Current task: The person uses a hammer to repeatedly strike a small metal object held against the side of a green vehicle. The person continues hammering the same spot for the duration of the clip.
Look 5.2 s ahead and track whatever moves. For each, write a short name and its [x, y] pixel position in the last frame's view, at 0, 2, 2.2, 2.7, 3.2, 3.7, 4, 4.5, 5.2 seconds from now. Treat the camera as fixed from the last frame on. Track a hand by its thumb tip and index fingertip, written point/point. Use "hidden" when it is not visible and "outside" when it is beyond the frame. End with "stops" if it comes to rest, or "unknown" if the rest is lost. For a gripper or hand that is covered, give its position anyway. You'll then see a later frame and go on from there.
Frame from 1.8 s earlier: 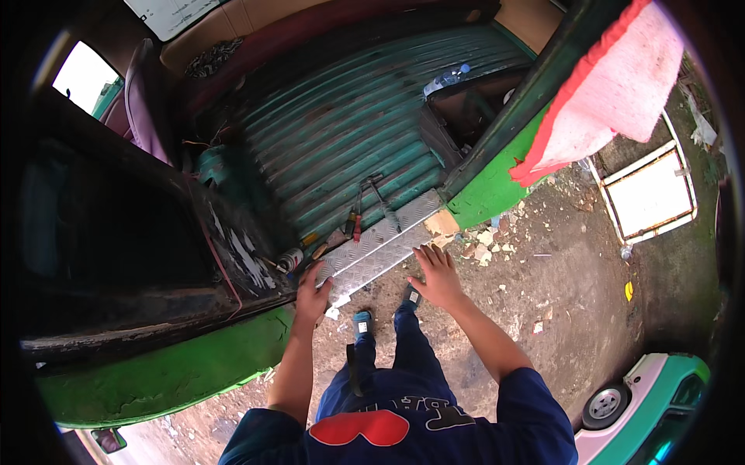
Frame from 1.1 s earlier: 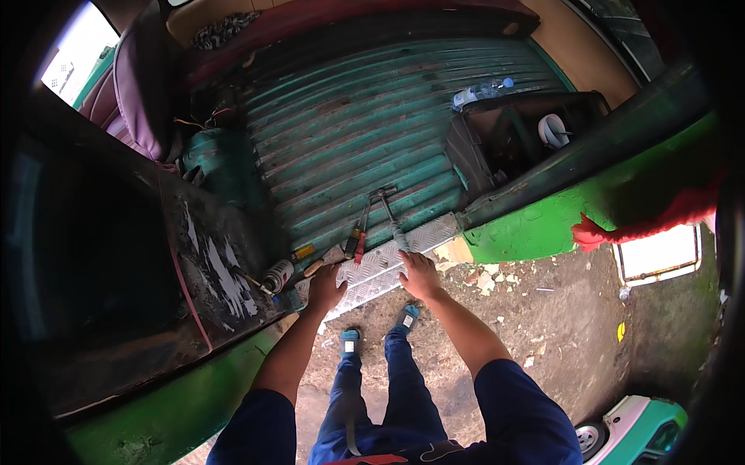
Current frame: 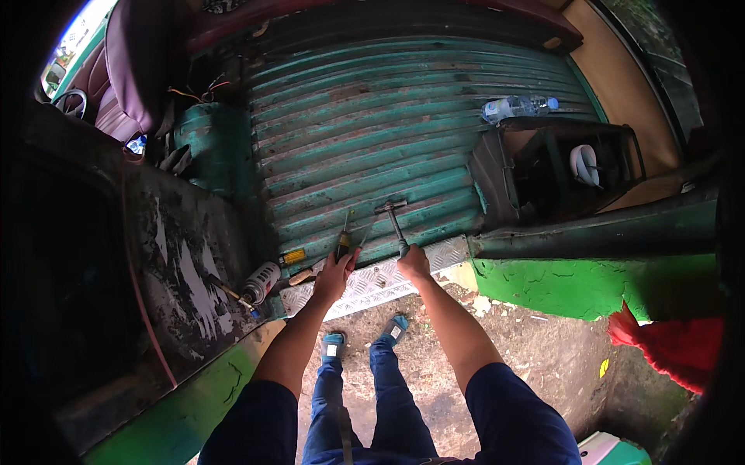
metal hammer with gray wrapped handle: [397, 229] [552, 410] [564, 409] [592, 390] [612, 373] [624, 357] [624, 358] [626, 359] [622, 368]
screwdriver with black and yellow handle: [345, 241] [518, 417] [566, 419] [604, 406] [625, 386] [627, 386] [629, 384] [629, 371] [632, 372]
left hand: [346, 272]/[348, 256] [500, 392]/[515, 381] [550, 390]/[570, 385] [588, 378]/[601, 379] [601, 362]/[618, 365] [602, 362]/[620, 362] [604, 362]/[623, 361] [608, 350]/[623, 350] [613, 348]/[629, 347]
right hand: [402, 253]/[409, 251] [521, 425]/[520, 424] [540, 424]/[539, 422] [571, 407]/[570, 404] [594, 389]/[591, 387] [610, 374]/[607, 370] [609, 376]/[607, 371] [611, 378]/[609, 372] [609, 384]/[610, 373]

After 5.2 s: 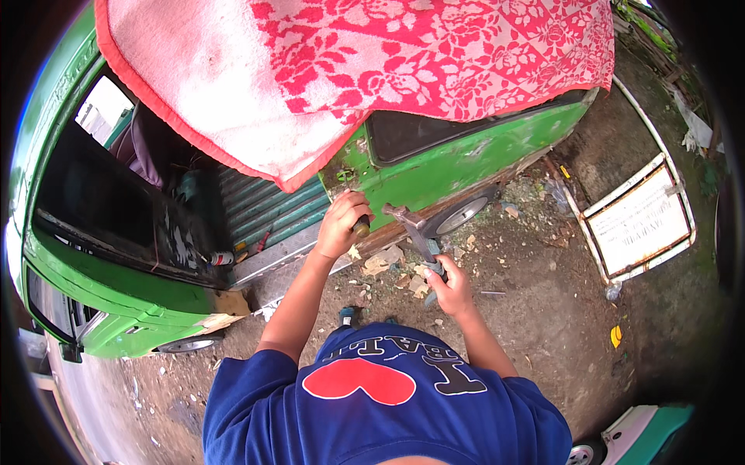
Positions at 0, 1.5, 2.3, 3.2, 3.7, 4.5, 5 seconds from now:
metal hammer with gray wrapped handle: [424, 248] [428, 255] [432, 254] [433, 250] [421, 246] [441, 241] [445, 236]
screwdriver with black and yellow handle: [360, 221] [358, 217] [357, 215] [368, 207] [369, 203] [370, 212] [378, 202]
left hand: [370, 221]/[369, 210] [372, 218]/[368, 207] [367, 214]/[368, 210] [377, 208]/[375, 200] [376, 204]/[376, 197] [378, 212]/[379, 204] [383, 204]/[385, 191]
right hand: [425, 272]/[427, 262] [427, 274]/[429, 265] [431, 274]/[434, 264] [431, 271]/[433, 256] [424, 266]/[427, 251] [440, 265]/[436, 258] [444, 261]/[441, 257]

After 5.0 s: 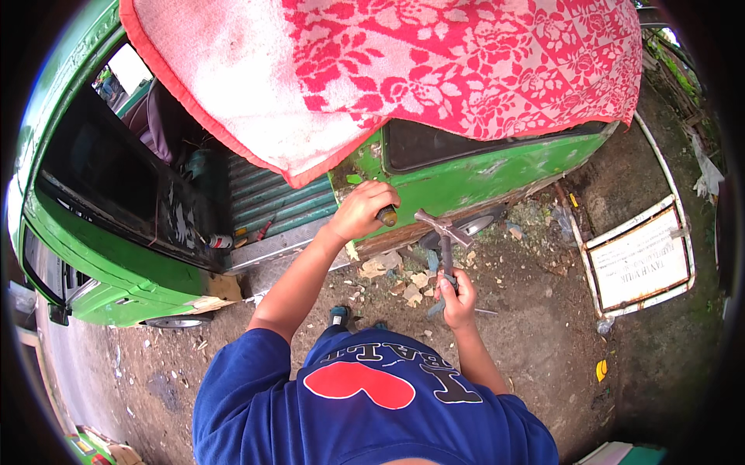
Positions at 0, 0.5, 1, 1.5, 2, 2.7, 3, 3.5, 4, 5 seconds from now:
metal hammer with gray wrapped handle: [447, 256] [448, 249] [447, 237] [445, 224] [441, 206] [435, 206] [443, 228] [451, 243] [446, 247] [366, 251]
screwdriver with black and yellow handle: [384, 213] [373, 151] [379, 151] [379, 150] [382, 151] [360, 157] [377, 213] [383, 221] [362, 217] [349, 204]
left hand: [389, 215]/[393, 203] [381, 167]/[385, 148] [385, 169]/[392, 154] [386, 168]/[391, 153] [390, 169]/[394, 155] [372, 173]/[374, 155] [383, 217]/[387, 204] [389, 221]/[394, 212] [375, 213]/[372, 204] [365, 202]/[360, 190]
right hand: [442, 281]/[439, 275] [444, 276]/[441, 271] [442, 265]/[438, 257] [440, 254]/[438, 247] [439, 237]/[440, 222] [434, 241]/[441, 212] [441, 261]/[447, 236] [448, 274]/[455, 250] [444, 279]/[451, 255] [399, 282]/[385, 258]

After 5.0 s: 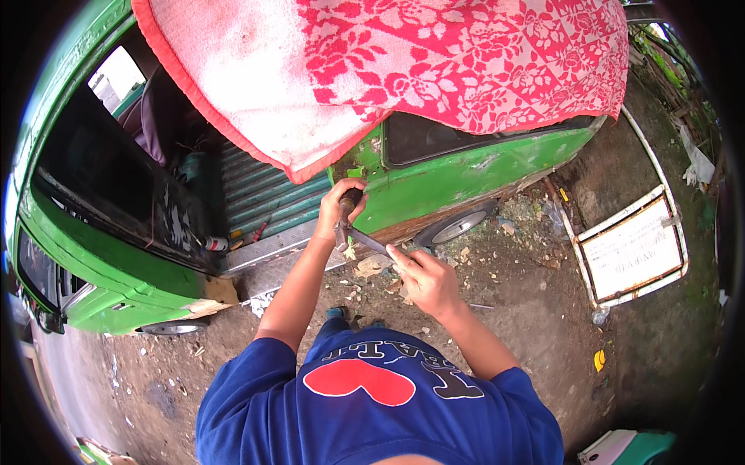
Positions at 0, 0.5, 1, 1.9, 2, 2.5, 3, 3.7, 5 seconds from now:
metal hammer with gray wrapped handle: [370, 243] [402, 246] [356, 263] [361, 259] [362, 259] [375, 260] [339, 250] [360, 261] [446, 239]
screwdriver with black and yellow handle: [350, 199] [344, 203] [342, 206] [336, 208] [332, 209] [335, 206] [338, 202] [340, 208] [376, 169]
left hand: [366, 197]/[361, 185] [359, 204]/[354, 192] [359, 204]/[352, 194] [355, 206]/[347, 196] [354, 205]/[345, 196] [353, 205]/[346, 195] [357, 201]/[349, 188] [358, 205]/[352, 194] [376, 184]/[386, 171]
right hand: [402, 272]/[390, 248] [407, 271]/[410, 246] [376, 287]/[371, 267] [373, 284]/[373, 263] [374, 284]/[376, 263] [379, 285]/[384, 265] [359, 277]/[353, 255] [367, 287]/[372, 266] [444, 264]/[453, 241]

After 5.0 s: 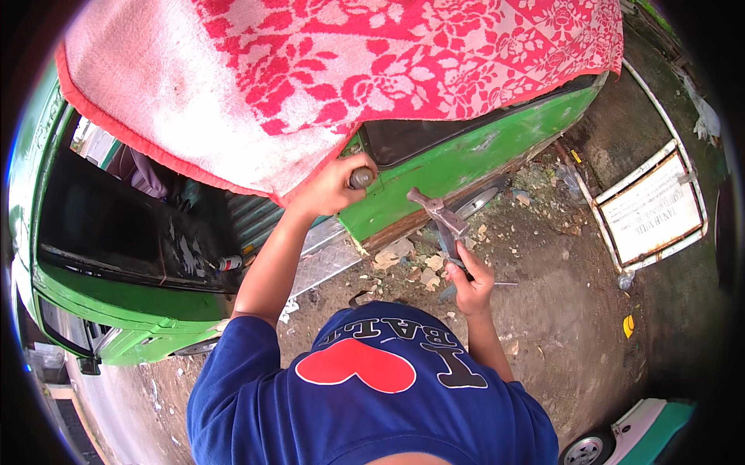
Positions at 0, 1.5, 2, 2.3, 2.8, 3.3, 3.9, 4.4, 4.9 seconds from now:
metal hammer with gray wrapped handle: [448, 241] [463, 230] [481, 223] [493, 206] [486, 211] [482, 215] [477, 212] [481, 214] [476, 211]
screwdriver with black and yellow handle: [361, 178] [396, 198] [401, 188] [391, 170] [404, 202] [404, 192] [402, 175] stops
left hand: [365, 193]/[372, 178] [402, 206]/[398, 193] [404, 196]/[402, 182] [400, 184]/[397, 169] [411, 214]/[422, 190] [413, 196]/[409, 181] [413, 179]/[407, 165] stops
right hand: [449, 267]/[456, 242] [466, 255]/[467, 230] [472, 248]/[477, 221] [485, 234]/[491, 208] [482, 242]/[487, 216] [480, 246]/[484, 221] [471, 244]/[478, 216] stops

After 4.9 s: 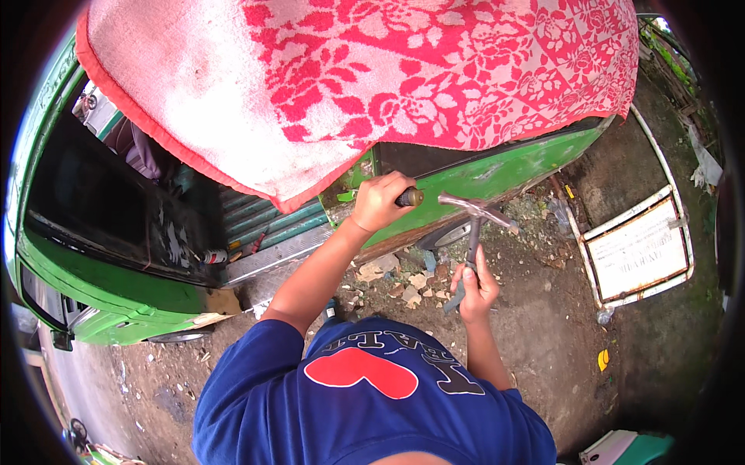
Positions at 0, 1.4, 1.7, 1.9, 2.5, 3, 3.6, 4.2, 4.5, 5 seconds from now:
metal hammer with gray wrapped handle: [474, 239] [497, 218] [489, 216] [481, 212] [465, 223] [468, 227] [472, 234] [469, 236] [468, 237] [461, 234]
screwdriver with black and yellow handle: [405, 196] [409, 184] [409, 181] [410, 177] [402, 198] [391, 219] [391, 227] [389, 238] [363, 214] [320, 206]
left hand: [414, 199]/[411, 185] [414, 189]/[412, 171] [414, 185]/[411, 169] [414, 181]/[411, 165] [409, 201]/[406, 187] [402, 220]/[402, 209] [401, 234]/[400, 219] [396, 238]/[398, 227] [378, 217]/[373, 204] [344, 208]/[319, 193]
right hand: [463, 269]/[474, 242] [485, 251]/[498, 224] [477, 250]/[489, 222] [471, 244]/[478, 217] [462, 254]/[468, 228] [465, 259]/[470, 233] [468, 266]/[473, 241] unknown

